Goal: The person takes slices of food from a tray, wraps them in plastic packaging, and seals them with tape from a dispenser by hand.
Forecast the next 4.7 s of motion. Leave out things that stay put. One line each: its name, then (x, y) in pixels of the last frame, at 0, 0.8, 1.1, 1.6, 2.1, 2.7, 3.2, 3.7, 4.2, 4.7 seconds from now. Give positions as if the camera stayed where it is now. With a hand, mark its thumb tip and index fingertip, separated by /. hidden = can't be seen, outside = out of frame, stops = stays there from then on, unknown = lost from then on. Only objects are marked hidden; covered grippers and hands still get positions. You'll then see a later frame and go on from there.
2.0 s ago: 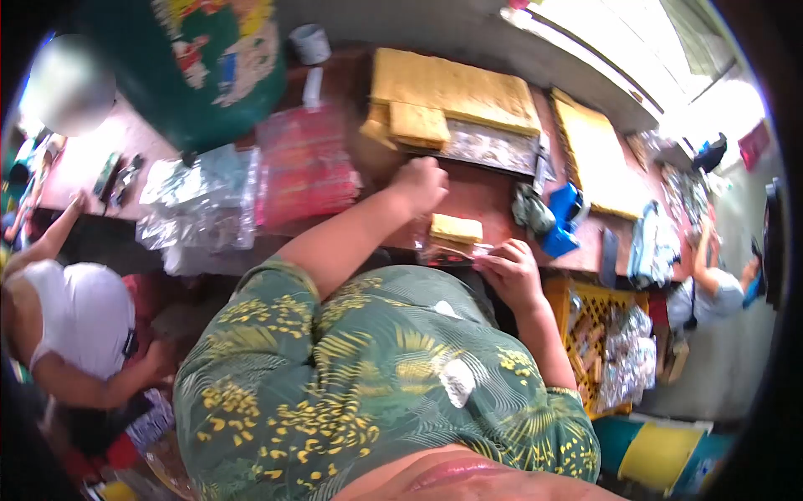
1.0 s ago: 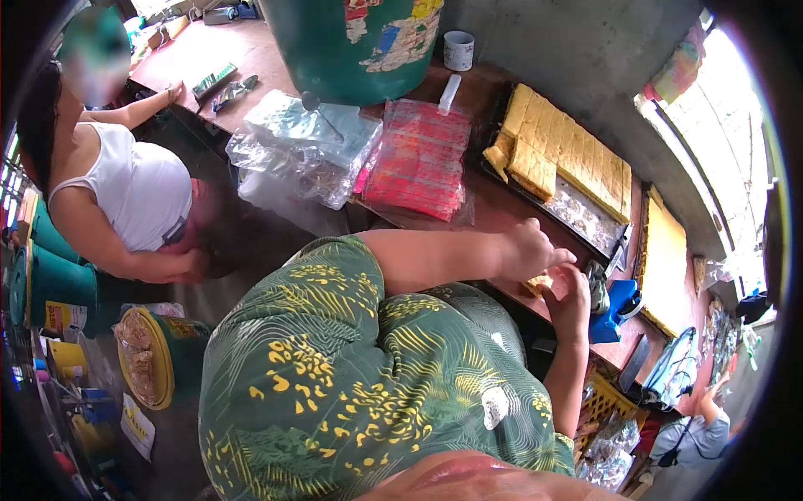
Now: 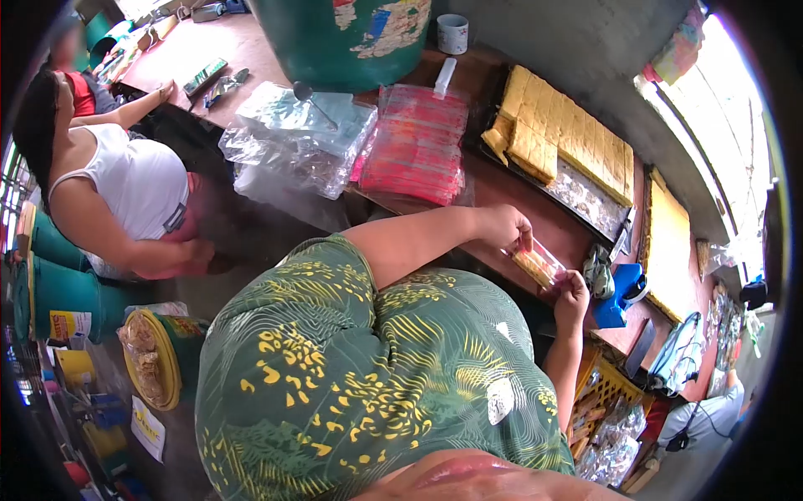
yellow cake slice: (536, 268) (529, 264) (530, 266) (553, 254) (539, 268) (537, 272) (537, 270) (537, 269) (537, 266) (555, 279)
clear red-printed plastic wrapper: (540, 263) (532, 262) (534, 265) (556, 254) (541, 269) (539, 271) (539, 270) (540, 271) (540, 269) (542, 282)
left hand: (514, 241)/(526, 251) (510, 244)/(510, 240) (502, 250)/(501, 244) (543, 242)/(549, 232) (529, 289)/(550, 252) (528, 291)/(548, 252) (529, 291)/(549, 253) (530, 289)/(548, 254) (530, 278)/(548, 254) (526, 275)/(540, 258)
right hand: (564, 275)/(559, 277) (555, 282)/(558, 274) (550, 287)/(552, 280) (533, 286)/(568, 265) (541, 294)/(553, 275) (634, 321)/(621, 314) (617, 324)/(613, 333) (544, 296)/(545, 296) (531, 285)/(541, 276) (642, 316)/(649, 317)

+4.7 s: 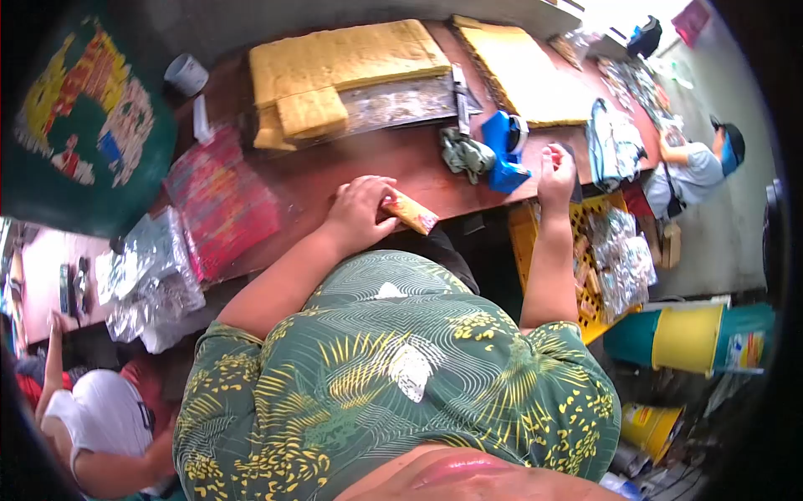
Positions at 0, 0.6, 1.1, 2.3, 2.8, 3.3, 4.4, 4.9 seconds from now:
left hand: (393, 220)/(391, 196) (400, 221)/(392, 199) (396, 226)/(391, 204) (347, 286)/(349, 278) (340, 285)/(336, 279) (290, 369)/(285, 359) (283, 345)/(278, 329) (414, 284)/(422, 235)
right hand: (542, 150)/(549, 145) (523, 188)/(528, 195) (393, 216)/(408, 213) (462, 321)/(465, 316) (460, 307)/(466, 302) (444, 283)/(451, 273) (484, 247)/(481, 237) (510, 273)/(486, 274)

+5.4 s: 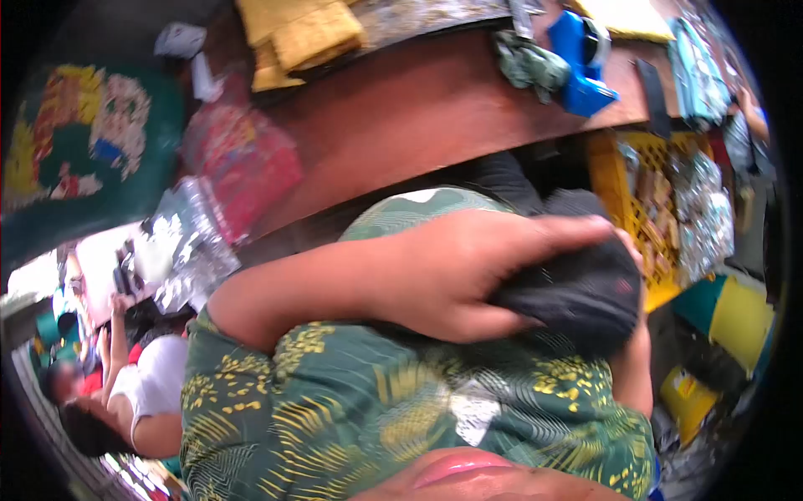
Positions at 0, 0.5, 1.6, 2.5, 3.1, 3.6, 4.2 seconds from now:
left hand: (520, 321)/(599, 227) (510, 474)/(584, 480) (469, 466)/(520, 462) (484, 430)/(499, 407) (537, 244)/(555, 211) (419, 235)/(457, 199) (342, 248)/(346, 237)
right hand: (632, 250)/(604, 239) (603, 262)/(590, 257) (580, 264)/(572, 259) (579, 265)/(574, 257) (587, 261)/(585, 252) (597, 235)/(601, 212) (525, 243)/(528, 224)

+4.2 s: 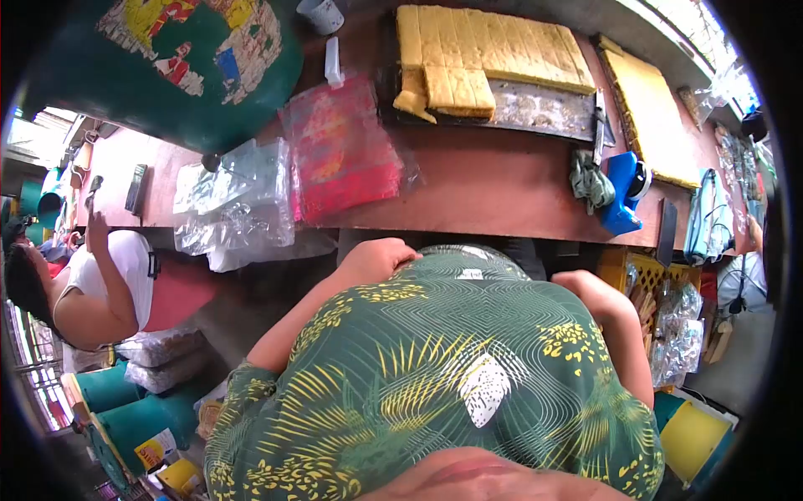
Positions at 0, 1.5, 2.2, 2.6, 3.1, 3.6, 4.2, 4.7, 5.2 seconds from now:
yellow cake slice: (482, 93) (482, 93) (482, 93) (482, 93) (489, 95) (491, 92) (572, 163) (574, 172) (571, 171)
left hand: (410, 267)/(414, 259) (337, 336)/(333, 337) (351, 312)/(348, 310) (351, 175)/(347, 160) (376, 161)/(360, 151) (344, 304)/(339, 285) (375, 142)/(357, 139) (523, 172)/(526, 166) (553, 184)/(557, 178)
right hand: (548, 310)/(552, 298) (572, 332)/(570, 339) (576, 346)/(575, 353) (592, 257)/(595, 244) (479, 117)/(486, 79) (492, 113)/(501, 78) (587, 173)/(571, 154) (583, 181)/(570, 162) (579, 181)/(570, 164)

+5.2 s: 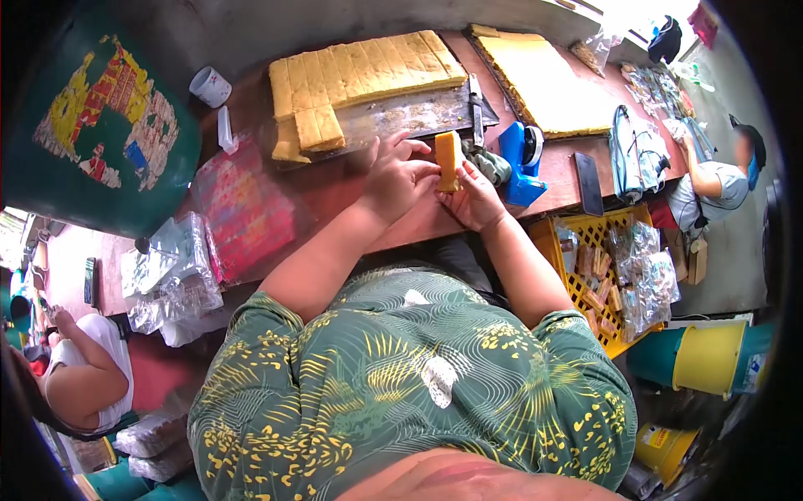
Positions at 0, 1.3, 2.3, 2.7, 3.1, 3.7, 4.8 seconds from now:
yellow cake slice: (448, 162) (449, 161) (446, 166) (445, 165) (433, 174) (390, 197) (386, 199)
clear red-printed plastic wrapper: hidden hidden (255, 205) (342, 196) (386, 212) (388, 201) (387, 189)
left hand: (433, 181)/(435, 173) (333, 117)/(321, 117) (255, 200)/(253, 203) (366, 192)/(367, 183) (369, 233)/(353, 195) (375, 240)/(352, 199) (367, 179)/(374, 167)
right hand: (460, 168)/(447, 155) (460, 169)/(450, 158) (457, 173)/(445, 161) (453, 173)/(443, 160) (431, 200)/(435, 164) (407, 205)/(403, 170) (412, 189)/(412, 183)

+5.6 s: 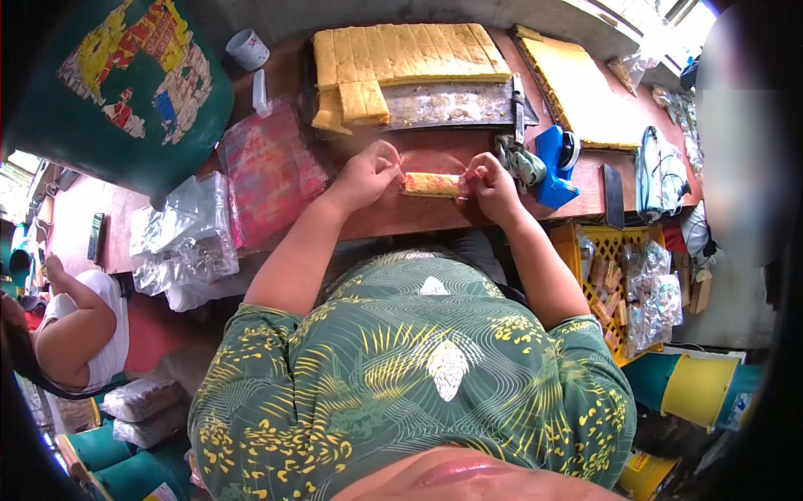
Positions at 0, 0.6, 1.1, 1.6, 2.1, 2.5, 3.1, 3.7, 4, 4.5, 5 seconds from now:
yellow cake slice: (432, 185) (432, 189) (430, 189) (439, 168) (448, 195) stops
clear red-printed plastic wrapper: (432, 179) (433, 188) (430, 189) (439, 168) (448, 195) stops
left hand: (397, 171)/(401, 159) (394, 184)/(385, 182) (390, 198)/(393, 194) (419, 158)/(424, 153) (450, 223)/(450, 171) stops
right hand: (461, 176)/(466, 176) (462, 192)/(468, 187) (463, 203)/(457, 197) (441, 219)/(465, 175) (457, 223)/(453, 201) (582, 172)/(583, 154) (591, 149)/(588, 136) (572, 161)/(577, 152) (577, 169)/(580, 169) (587, 192)/(591, 185) (576, 181)/(577, 176)

